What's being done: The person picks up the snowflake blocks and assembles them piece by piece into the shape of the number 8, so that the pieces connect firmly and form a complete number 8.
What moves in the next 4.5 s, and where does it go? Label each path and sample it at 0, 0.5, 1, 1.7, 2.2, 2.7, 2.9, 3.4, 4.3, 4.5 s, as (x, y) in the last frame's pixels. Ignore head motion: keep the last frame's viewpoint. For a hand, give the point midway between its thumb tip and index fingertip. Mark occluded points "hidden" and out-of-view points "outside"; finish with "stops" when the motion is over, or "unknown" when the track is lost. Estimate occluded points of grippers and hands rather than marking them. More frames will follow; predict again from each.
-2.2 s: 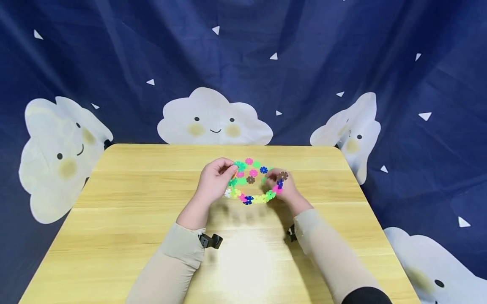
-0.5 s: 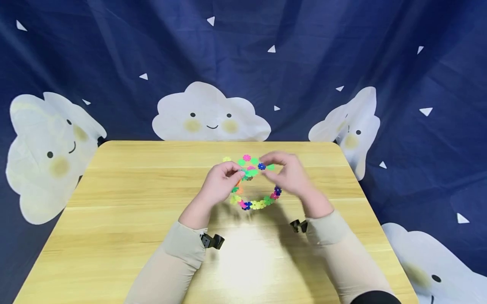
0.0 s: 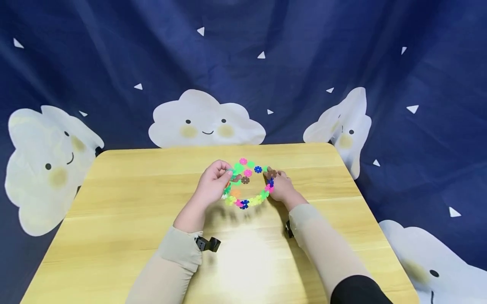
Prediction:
light green snowflake block: (266, 170) (273, 184) (259, 168) (253, 169) (246, 174) (235, 168) (235, 165) (236, 167) (238, 170) (238, 172)
right hand: (266, 177) (273, 186) (261, 167) (255, 169) (250, 173) (265, 169) (256, 180) (251, 188) unknown

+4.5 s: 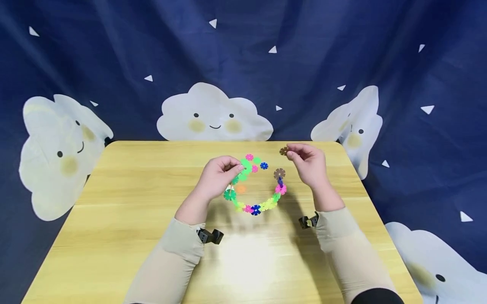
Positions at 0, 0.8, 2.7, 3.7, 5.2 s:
multicolored snowflake block assembly: (255, 189) (258, 196) (258, 184) (251, 186) (259, 160)
light green snowflake block: (247, 167) (255, 174) (246, 164) hidden (270, 139)
brown snowflake block: hidden (263, 170) (257, 163) (253, 168) (278, 146)
left hand: (242, 169) (250, 173) (242, 165) (243, 167) (250, 183)

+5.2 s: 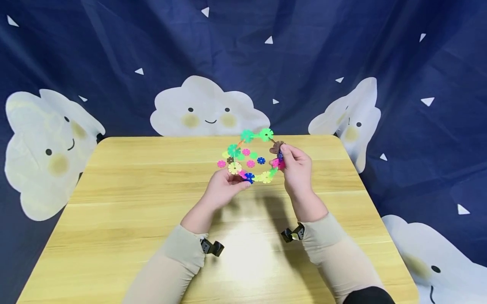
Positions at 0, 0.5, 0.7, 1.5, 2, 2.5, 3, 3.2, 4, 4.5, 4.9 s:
multicolored snowflake block assembly: (256, 156) (251, 152) (235, 141) (226, 134) (235, 135) (237, 135) (244, 141) (234, 148) (218, 162) stops
light green snowflake block: (266, 134) (257, 130) (235, 116) (221, 111) (231, 112) (233, 112) (234, 121) (219, 134) (196, 164) stops
brown snowflake block: (274, 143) (265, 135) (243, 120) (231, 112) (240, 114) (242, 113) (242, 120) (225, 132) (198, 158) stops
orange snowflake block: (238, 184) (238, 184) (238, 184) (247, 165) (247, 160) (249, 160) (258, 161) (252, 164) (246, 164) stops
light green snowflake block: hidden hidden hidden (239, 172) (239, 172) (239, 172) (239, 172) hidden hidden hidden (247, 177)
left hand: (246, 180) (240, 177) (230, 169) (227, 160) (234, 161) (238, 162) unknown
right hand: (277, 145) (274, 139) (253, 159) (245, 168) (250, 160) (251, 160) (259, 160) (253, 164) (242, 175) stops

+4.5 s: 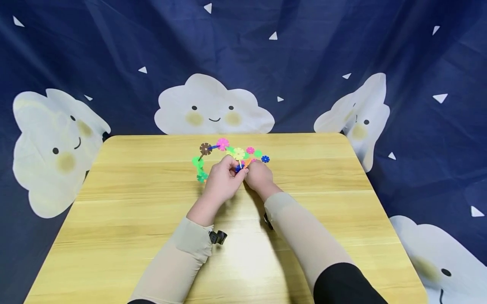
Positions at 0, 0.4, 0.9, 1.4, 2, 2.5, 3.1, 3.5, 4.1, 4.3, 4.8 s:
multicolored snowflake block assembly: (221, 164) (219, 163) (219, 164) (221, 164) (224, 165) (227, 168) (220, 175) stops
light green snowflake block: (198, 162) (196, 162) (196, 160) (196, 159) (201, 158) (203, 162) (195, 174) (196, 178) (197, 181) stops
brown snowflake block: (201, 156) (200, 156) (200, 155) (201, 154) (206, 153) (207, 157) (198, 168) (198, 172) stops
orange snowflake block: (246, 164) (246, 163) (246, 165) (247, 167) (251, 171) (253, 175) hidden hidden hidden hidden hidden
light green snowflake block: hidden (251, 176) (256, 158) (255, 158) (258, 165) (259, 168) (251, 163) (251, 167) (253, 169) (251, 165) (249, 160)
pink snowflake block: hidden hidden hidden hidden hidden hidden hidden hidden (261, 173) (259, 169) (260, 160)
left hand: (241, 170) (239, 170) (241, 172) (241, 173) (245, 178) (248, 177) (247, 170) (246, 175) (242, 177) (242, 173) (242, 171)
right hand: (246, 173) (246, 177) (259, 156) (258, 157) (260, 164) (261, 167) (262, 162) (256, 173) (258, 174) (259, 168) (262, 160)

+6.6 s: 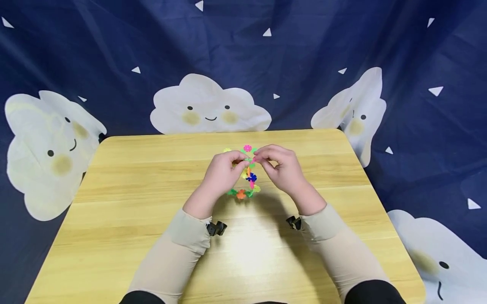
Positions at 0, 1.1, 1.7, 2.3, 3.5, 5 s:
multicolored snowflake block assembly: (240, 180) (239, 184) (239, 183) (238, 185) (239, 186) (233, 192)
orange snowflake block: (249, 171) (244, 171) (245, 172) (246, 175) (236, 175) (235, 181)
pink snowflake block: (253, 160) (243, 156) (249, 157) (252, 162) (230, 158) (235, 163)
blue snowflake block: hidden (262, 161) (260, 150) (258, 156) (231, 149) (237, 154)
white snowflake block: hidden (228, 182) hidden hidden hidden (246, 151)
left hand: (248, 161) (238, 159) (242, 161) (245, 164) (227, 151) (232, 156)
right hand: (257, 157) (260, 162) (261, 149) (260, 154) (235, 179) (247, 150)

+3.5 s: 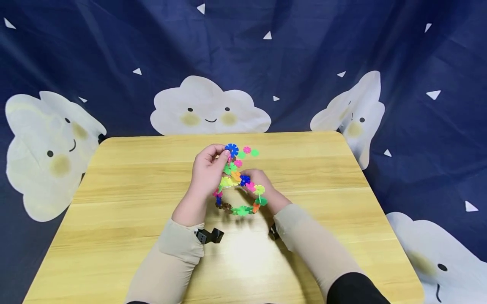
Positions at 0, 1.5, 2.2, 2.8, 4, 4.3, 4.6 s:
multicolored snowflake block assembly: (239, 187) (233, 193) (234, 197) (222, 195) (229, 186) (230, 187) (233, 188)
orange snowflake block: (237, 177) (235, 183) (231, 185) (222, 184) (227, 184) stops
light green snowflake block: (230, 169) (231, 173) (225, 177) (215, 176) hidden hidden hidden
blue snowflake block: (231, 150) (237, 156) (228, 157) (217, 157) (232, 167) stops
white snowflake block: hidden (247, 152) (233, 150) (222, 148) (239, 160) stops
left hand: (228, 152) (232, 157) (225, 153) (216, 148) (231, 161) (234, 162) (235, 162)
right hand: (235, 180) (248, 151) (240, 159) (207, 184) (256, 156) (256, 156) (253, 159)

